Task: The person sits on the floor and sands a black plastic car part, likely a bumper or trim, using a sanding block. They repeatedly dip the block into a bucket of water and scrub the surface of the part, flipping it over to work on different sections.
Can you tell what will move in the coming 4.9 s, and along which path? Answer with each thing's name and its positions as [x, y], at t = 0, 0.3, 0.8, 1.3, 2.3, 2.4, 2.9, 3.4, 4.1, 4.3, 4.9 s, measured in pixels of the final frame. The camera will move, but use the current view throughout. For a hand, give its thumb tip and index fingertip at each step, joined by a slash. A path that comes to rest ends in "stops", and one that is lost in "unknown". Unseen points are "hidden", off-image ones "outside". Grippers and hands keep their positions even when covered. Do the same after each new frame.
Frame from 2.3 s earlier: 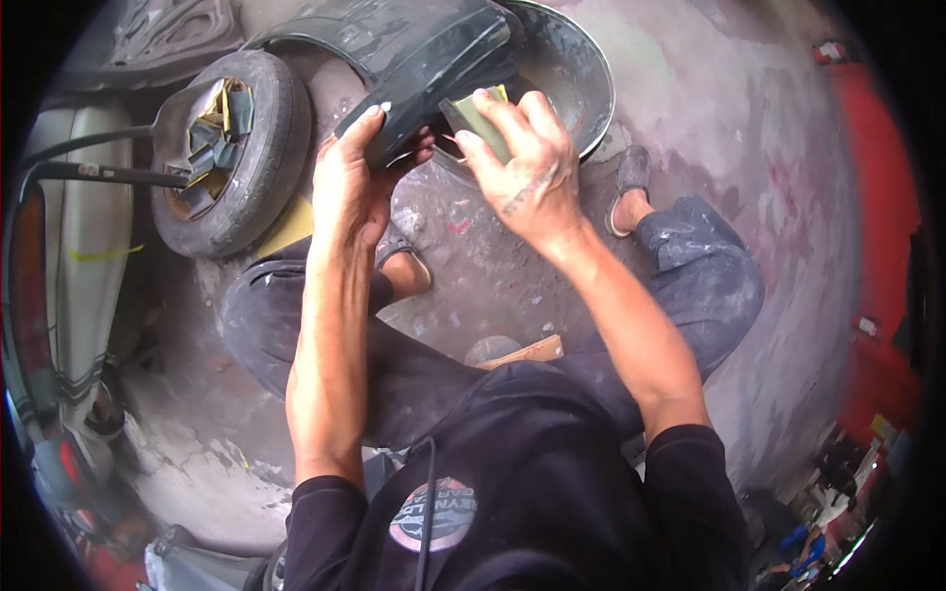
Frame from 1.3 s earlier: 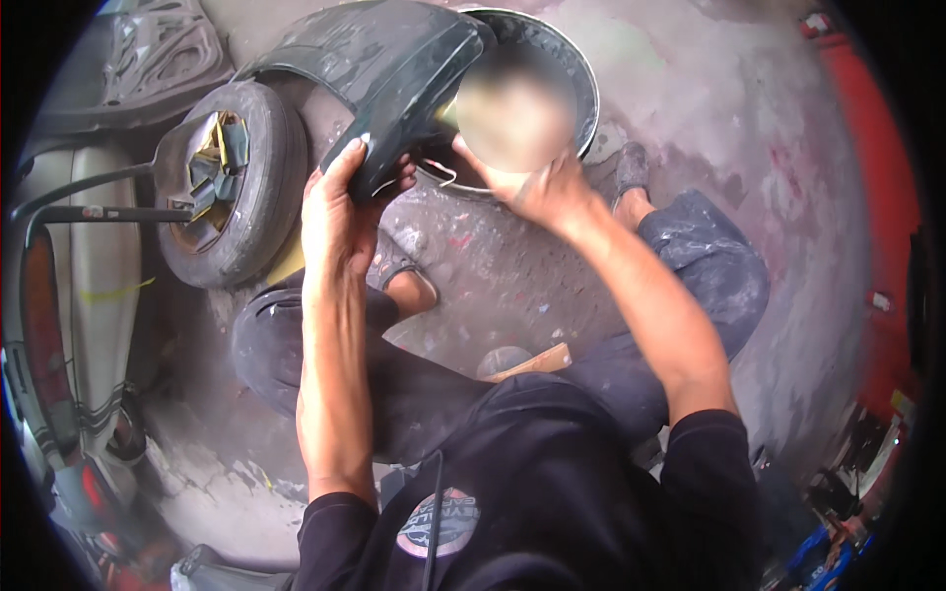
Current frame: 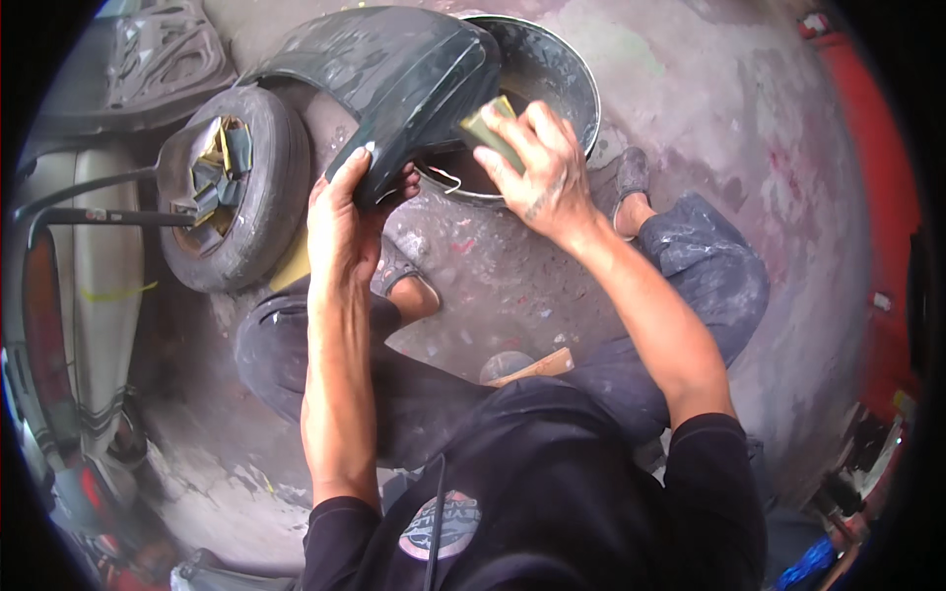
black plastic car spoiler: [396, 62] [404, 49] [395, 42] [383, 46] [371, 72] [370, 75] [400, 65] [527, 26] stops
sanding block wrapped in sandpaper: [495, 130] [483, 136] [506, 58] [493, 30] [440, 141] [434, 156] [491, 134] [536, 120] [543, 114] stops
left hand: [361, 153]/[384, 151] [354, 155]/[377, 154] [359, 156]/[382, 152] [359, 157]/[380, 153] [360, 147]/[383, 146] [360, 151]/[382, 149] [354, 158]/[327, 142] [494, 175]/[470, 97] [466, 136]/[468, 80] [475, 73]/[480, 36] [476, 256]/[507, 189]
right hand: [481, 147]/[489, 108] [477, 147]/[486, 108] [486, 71]/[499, 47] [487, 46]/[500, 24] [470, 131]/[475, 96] [440, 165]/[443, 123] [509, 96]/[523, 70] [548, 90]/[528, 81] [561, 84]/[533, 79] [559, 83]/[529, 79] [563, 78]/[534, 72]

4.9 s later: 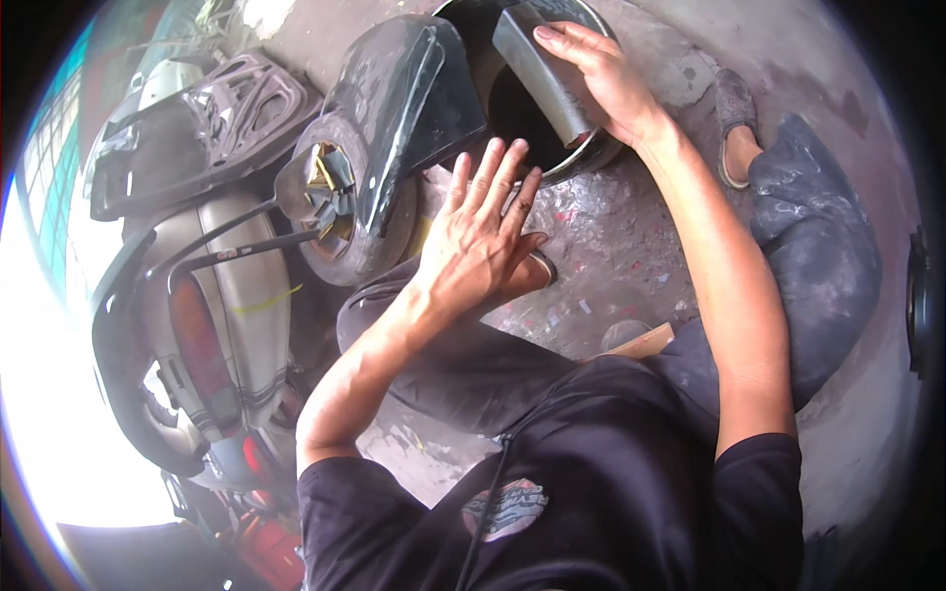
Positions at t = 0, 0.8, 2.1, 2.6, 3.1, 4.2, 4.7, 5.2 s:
black plastic car spoiler: [396, 81] [396, 81] [389, 12] outside [466, 28] stops
sanding block wrapped in sandpaper: [547, 74] [557, 77] [423, 161] [761, 91] [771, 51] [590, 121] [550, 175] [574, 184]
left hand: [528, 242]/[536, 170] [438, 187]/[399, 138] [349, 45]/[356, 35] outside [527, 33]/[531, 25] [551, 114]/[574, 102] [495, 178]/[496, 150] [556, 228]/[544, 186]
right hand: [543, 30]/[523, 33] [542, 47]/[535, 35] [451, 187]/[401, 125] [751, 117]/[749, 33] [766, 66]/[767, 11] [593, 70]/[575, 80] [552, 125]/[518, 128] [583, 130]/[556, 122]

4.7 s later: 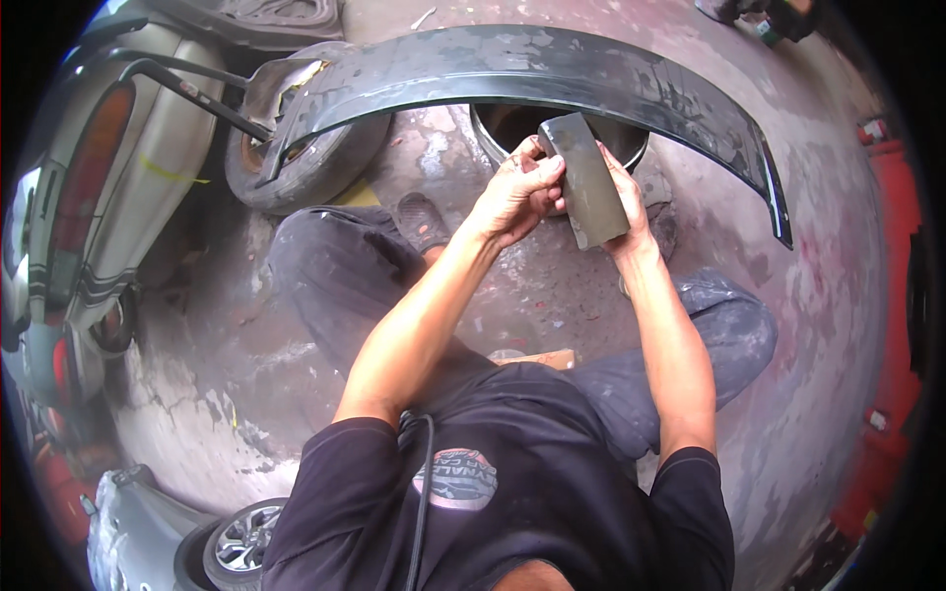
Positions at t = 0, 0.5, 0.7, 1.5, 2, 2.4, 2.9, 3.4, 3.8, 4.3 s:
black plastic car spoiler: [540, 65] [540, 65] [540, 65] [540, 65] [540, 65] [540, 65] [540, 73] [566, 68] [572, 70] [575, 72]
sanding block wrapped in sandpaper: [584, 179] [592, 194] [559, 157] [528, 155] [536, 171] [526, 161] [583, 121] [655, 123] [652, 116] [613, 101]
left hand: [562, 155]/[559, 142] [562, 217]/[591, 179] [561, 182]/[550, 148] [504, 155]/[521, 142] [523, 181]/[514, 146] [499, 173]/[495, 150] [283, 127]/[285, 142] [351, 138]/[316, 134] [362, 142]/[334, 127] [364, 140]/[337, 123]
right hand: [603, 152]/[574, 140] [615, 167]/[593, 154] [607, 166]/[591, 165] [526, 175]/[536, 129] [536, 191]/[546, 152] [531, 174]/[534, 142] [606, 105]/[594, 98] [667, 108]/[667, 103] [628, 128]/[644, 101] [613, 124]/[612, 95]

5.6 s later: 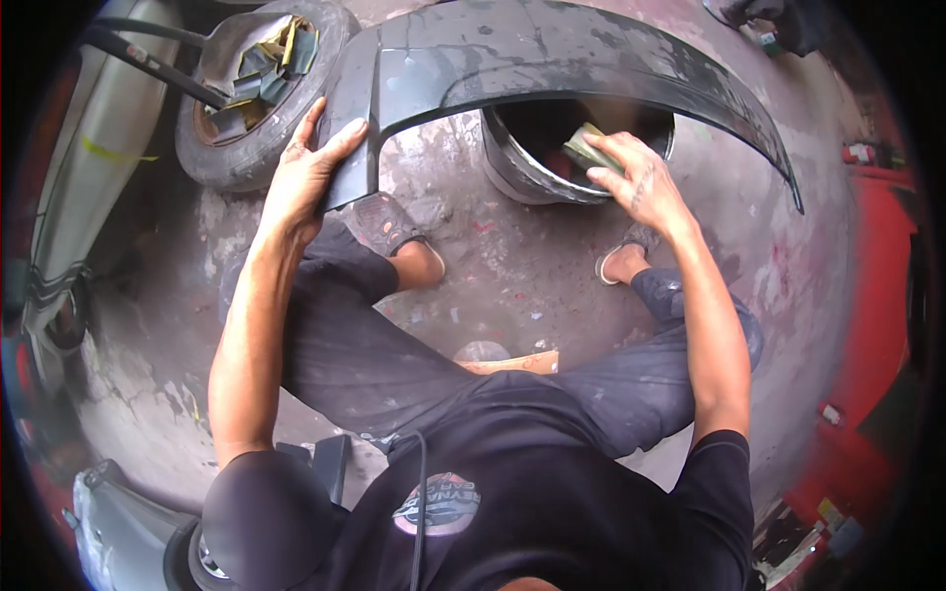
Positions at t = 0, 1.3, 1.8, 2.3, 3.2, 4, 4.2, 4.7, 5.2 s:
black plastic car spoiler: [547, 52] [572, 76] [580, 83] [577, 75] [574, 75] [572, 73] [604, 80] [615, 77] [589, 76]
sanding block wrapped in sandpaper: [591, 151] [517, 153] [537, 170] [523, 142] [521, 132] [524, 133] [485, 65] [504, 75] [529, 152]
left hand: [369, 130]/[332, 106] [491, 182]/[430, 147] [501, 190]/[437, 143] [505, 193]/[442, 144] [509, 190]/[440, 141] [508, 189]/[441, 142] [508, 188]/[445, 142] [492, 172]/[444, 133] [486, 174]/[439, 138]
right hand: [588, 171]/[587, 138] [514, 182]/[510, 141] [523, 186]/[512, 150] [512, 153]/[502, 117] [514, 147]/[504, 110] [513, 149]/[506, 111] [492, 97]/[489, 64] [504, 109]/[499, 74] [517, 177]/[511, 133]

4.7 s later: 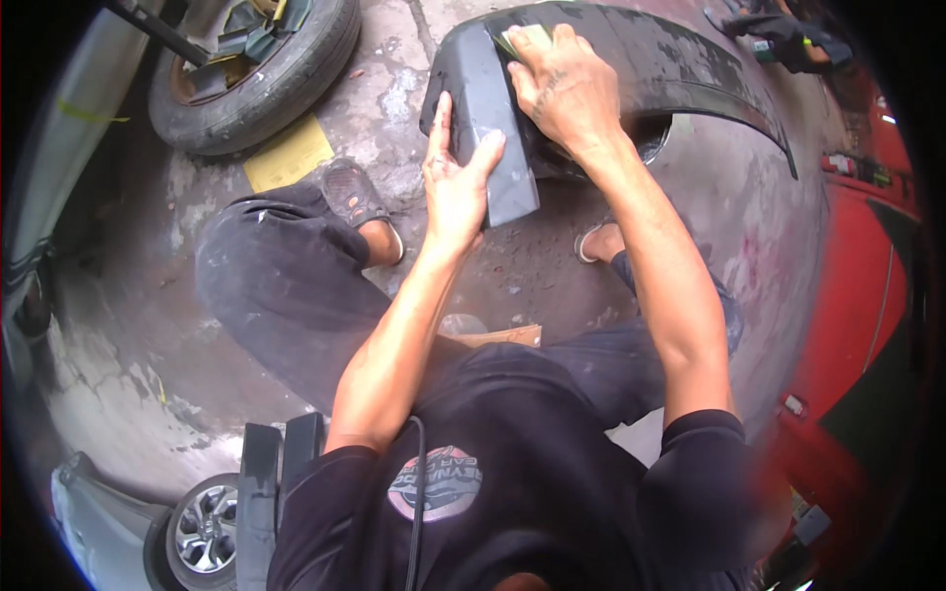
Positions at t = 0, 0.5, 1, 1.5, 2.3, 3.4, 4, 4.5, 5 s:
black plastic car spoiler: [621, 62] [602, 60] [602, 85] [578, 79] [595, 82] [605, 85] [597, 69] [620, 60] [611, 59]
sanding block wrapped in sandpaper: [523, 44] [546, 123] [543, 150] [540, 224] [530, 157] [540, 190] [511, 139] [491, 11] outside
left hand: [502, 139]/[449, 96] [497, 140]/[444, 100] [483, 132]/[441, 96] [465, 127]/[427, 90] [485, 143]/[443, 100] [495, 148]/[447, 99] [484, 135]/[442, 90] [493, 147]/[448, 100] [496, 147]/[451, 101]
right hand: [518, 77]/[518, 43] [530, 146]/[530, 102] [529, 182]/[535, 137] [530, 231]/[539, 178] [521, 167]/[540, 131] [523, 189]/[543, 146] [505, 144]/[518, 114] [487, 33]/[502, 15] [486, 11]/[500, 1]

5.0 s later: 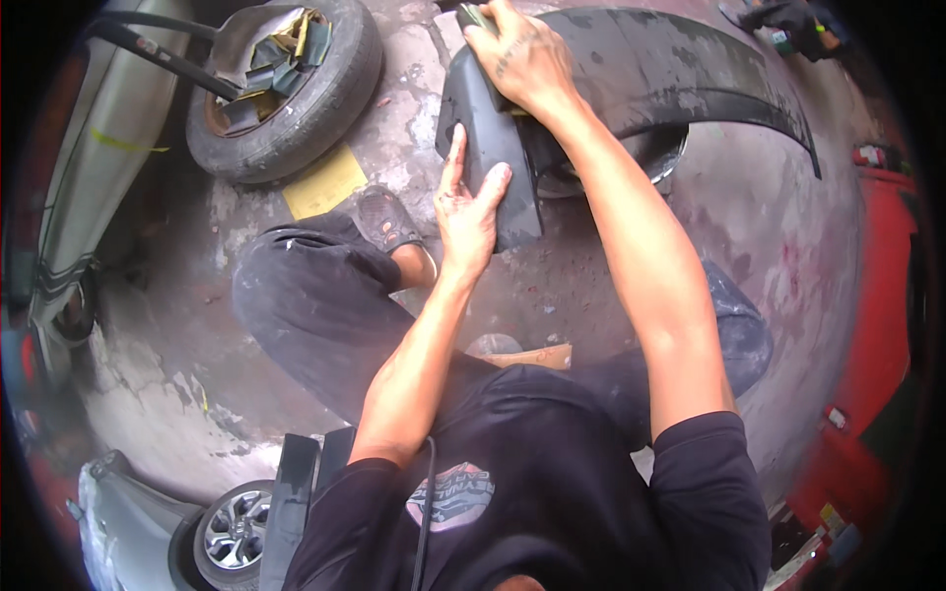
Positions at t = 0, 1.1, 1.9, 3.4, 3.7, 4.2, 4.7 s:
black plastic car spoiler: [609, 68] [566, 84] [592, 63] [544, 76] [537, 80] [540, 75] [589, 77]
sanding block wrapped in sandpaper: [477, 24] [612, 128] [580, 125] [536, 194] [528, 214] [518, 204] [641, 121]
left hand: [506, 170]/[461, 128] [477, 133]/[443, 103] [461, 121]/[427, 91] [445, 126]/[423, 98] [444, 135]/[420, 104] [444, 136]/[420, 107] [472, 147]/[435, 117]
right hand: [478, 36]/[492, 23] [585, 155]/[592, 119] [570, 148]/[584, 114] [526, 218]/[536, 175] [516, 231]/[522, 188] [511, 212]/[520, 170] [615, 144]/[611, 115]

